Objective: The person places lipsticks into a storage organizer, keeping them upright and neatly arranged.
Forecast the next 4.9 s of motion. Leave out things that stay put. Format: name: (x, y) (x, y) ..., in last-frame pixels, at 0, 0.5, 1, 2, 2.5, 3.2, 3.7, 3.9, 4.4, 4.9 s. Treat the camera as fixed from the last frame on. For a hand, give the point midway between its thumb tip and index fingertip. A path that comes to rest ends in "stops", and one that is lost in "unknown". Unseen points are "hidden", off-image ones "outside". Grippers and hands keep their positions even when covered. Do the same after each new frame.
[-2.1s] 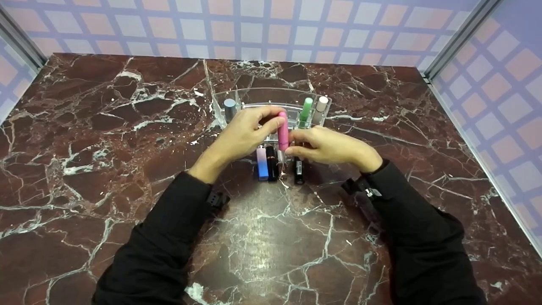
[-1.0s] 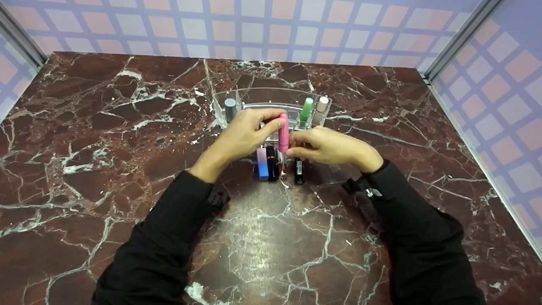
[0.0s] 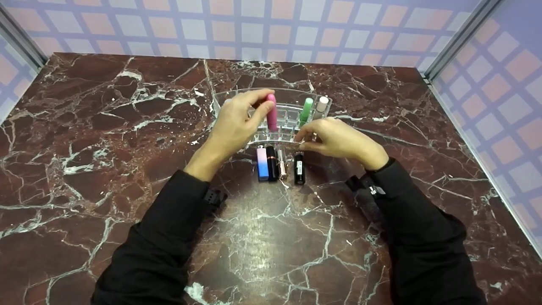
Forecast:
pink lipstick tube: (272, 114) (258, 103) (247, 101) (244, 109) stops
left hand: (272, 101) (257, 90) (246, 88) (242, 96) (242, 99) (238, 99) (229, 104) (226, 106) (221, 117) (227, 137)
right hand: (296, 142) (303, 139) (307, 138) stops

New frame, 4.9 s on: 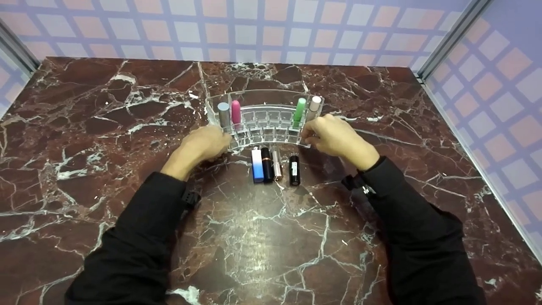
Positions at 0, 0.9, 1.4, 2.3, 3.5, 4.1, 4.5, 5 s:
black lipstick with white label: (295, 169) (295, 169) (295, 169) (295, 169) (297, 172) (306, 160) (299, 127) (285, 123)
left hand: (221, 139) (223, 139) (223, 138) (223, 138) (223, 139) (221, 134) (234, 106) (264, 121)
right hand: (304, 138) (303, 139) (303, 139) (295, 158) (298, 164) (309, 152) (304, 123) (291, 120)

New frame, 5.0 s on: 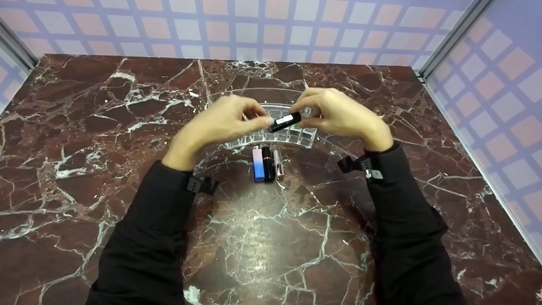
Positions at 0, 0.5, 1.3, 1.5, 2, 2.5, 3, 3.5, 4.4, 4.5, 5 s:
black lipstick with white label: (286, 122) (280, 123) (276, 120) (275, 120) (275, 119) (275, 118) (280, 116) (282, 121) (281, 127) stops
left hand: (265, 120) (270, 132) (264, 128) (262, 130) (261, 130) (262, 131) (265, 135) (273, 140) (276, 147) stops
right hand: (292, 119) (287, 121) (285, 118) (284, 118) (284, 112) (283, 111) (284, 107) (283, 106) (276, 112) stops

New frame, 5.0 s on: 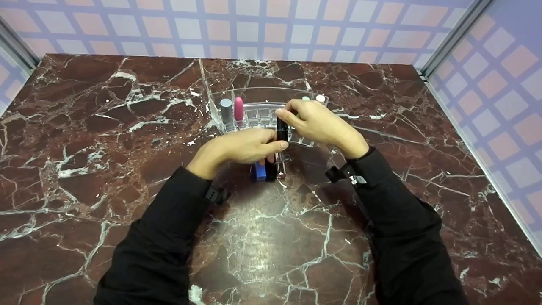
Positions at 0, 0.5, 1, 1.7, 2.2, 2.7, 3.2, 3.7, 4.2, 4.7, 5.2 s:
black lipstick with white label: (282, 128) (282, 128) (287, 119) (290, 106) (292, 107) stops
left hand: (277, 147) (276, 146) (262, 137) (228, 131) (219, 139) stops
right hand: (278, 114) (278, 112) (284, 100) (287, 89) (289, 92) (288, 99) (290, 100) (292, 93) (300, 101) (309, 130) (312, 137)

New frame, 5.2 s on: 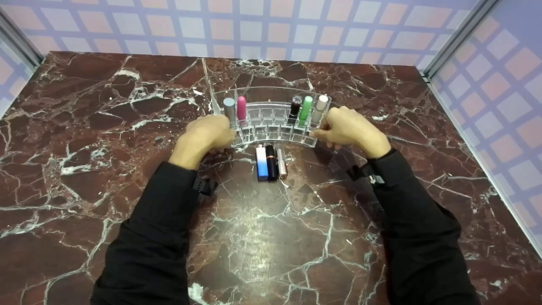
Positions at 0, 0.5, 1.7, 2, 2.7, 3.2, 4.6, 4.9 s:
blue and pink gradient lipstick: (262, 163) (262, 163) (262, 163) (262, 163) (262, 165) (254, 165) (250, 162) (258, 156)
left hand: (225, 136) (225, 136) (226, 134) (226, 136) (258, 151) (246, 155) (247, 149) (255, 141)

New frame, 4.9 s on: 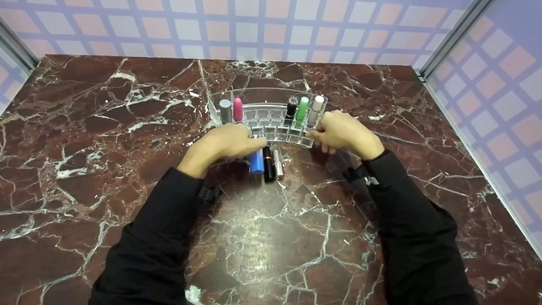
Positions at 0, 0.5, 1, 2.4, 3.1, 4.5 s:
blue and pink gradient lipstick: (255, 157) (266, 142) (272, 128) (277, 124) stops
left hand: (251, 142) (256, 131) (263, 123) (269, 120) (272, 113) (276, 108)
right hand: (310, 138) (300, 130) (291, 123) (285, 140) (285, 140) (282, 143)

